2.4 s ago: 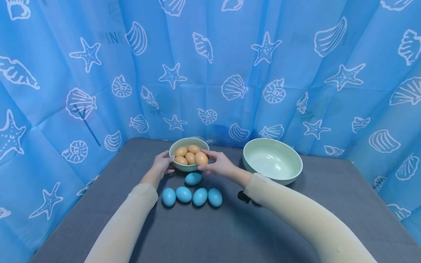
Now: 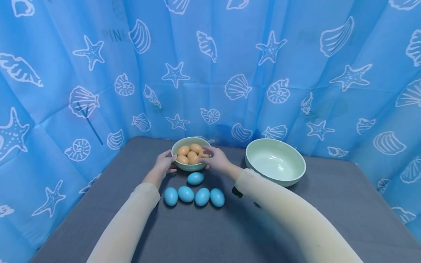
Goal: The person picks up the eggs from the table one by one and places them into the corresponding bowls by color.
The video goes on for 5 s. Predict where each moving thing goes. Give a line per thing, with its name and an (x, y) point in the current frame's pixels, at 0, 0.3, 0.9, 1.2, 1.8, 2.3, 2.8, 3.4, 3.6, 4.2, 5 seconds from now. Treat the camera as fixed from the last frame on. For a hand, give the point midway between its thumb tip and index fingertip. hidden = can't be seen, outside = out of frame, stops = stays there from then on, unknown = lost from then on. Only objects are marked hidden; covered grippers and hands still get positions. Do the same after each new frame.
left hand: (176, 152) (177, 153) (174, 156) (171, 158) (168, 162) (164, 167) (159, 168) (162, 175) (163, 177) (171, 190) (177, 197)
right hand: (205, 152) (214, 149) (240, 148) (252, 147) (278, 144) (295, 147) (308, 154) (310, 165) (308, 167) stops

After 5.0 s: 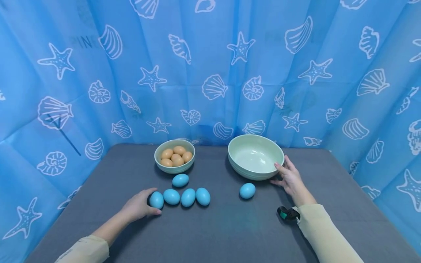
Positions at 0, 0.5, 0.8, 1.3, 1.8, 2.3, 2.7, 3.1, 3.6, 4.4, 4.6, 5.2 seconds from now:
blue egg: (157, 200) (155, 194) (162, 189) (173, 184) (180, 182) (186, 182) (191, 181) (197, 179) (202, 178) (212, 174) (214, 173) (221, 170)
left hand: (163, 201) (162, 194) (168, 189) (180, 184) (186, 182) (193, 181) (197, 180) (203, 178) (209, 178) (219, 173) (221, 173) (228, 168)

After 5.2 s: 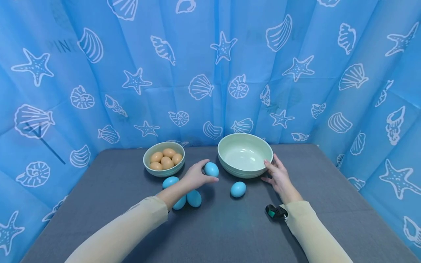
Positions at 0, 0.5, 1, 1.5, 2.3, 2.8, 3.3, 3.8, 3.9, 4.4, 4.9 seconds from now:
blue egg: (211, 170) (221, 166) (228, 157) (234, 153) (240, 154) (237, 156) (240, 160) (244, 163) (243, 153) stops
left hand: (218, 168) (227, 164) (232, 156) (238, 156) (243, 160) (242, 161) unknown

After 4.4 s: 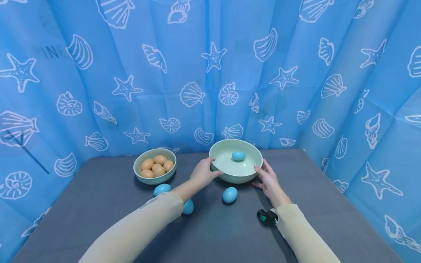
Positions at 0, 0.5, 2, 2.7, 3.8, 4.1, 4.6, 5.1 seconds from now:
blue egg: (230, 195) (230, 195) (230, 194) (227, 188) (227, 174) (228, 170) (229, 166) (231, 161)
left hand: (224, 166) (226, 182) (234, 196) (232, 191) (231, 175) (233, 173) (234, 167) (235, 163)

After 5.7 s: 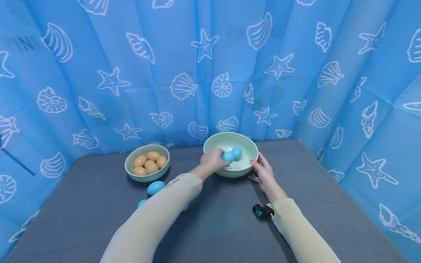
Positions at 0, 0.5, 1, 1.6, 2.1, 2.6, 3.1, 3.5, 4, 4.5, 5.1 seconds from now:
blue egg: (228, 157) (230, 162) stops
blue egg: (180, 201) (180, 201) (180, 201) (180, 201) (180, 201) (180, 201) (180, 201) (181, 201) (182, 201) (186, 194) (192, 180)
left hand: (232, 160) (233, 165) (233, 166) (219, 158) (201, 171) (189, 184) (186, 195) (186, 201) (189, 201) (193, 192) (199, 178)

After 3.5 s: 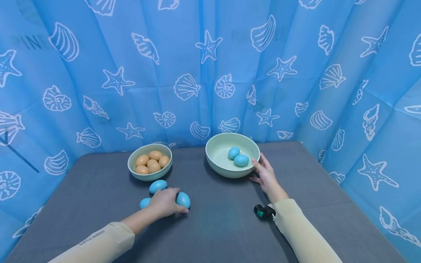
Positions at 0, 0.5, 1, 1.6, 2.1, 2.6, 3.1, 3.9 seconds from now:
blue egg: (183, 200) (184, 200) (188, 193) (195, 179) (200, 171) (208, 165) (212, 157) (224, 152)
left hand: (188, 200) (190, 201) (195, 192) (201, 178) (207, 168) (213, 163) (218, 155) (230, 152)

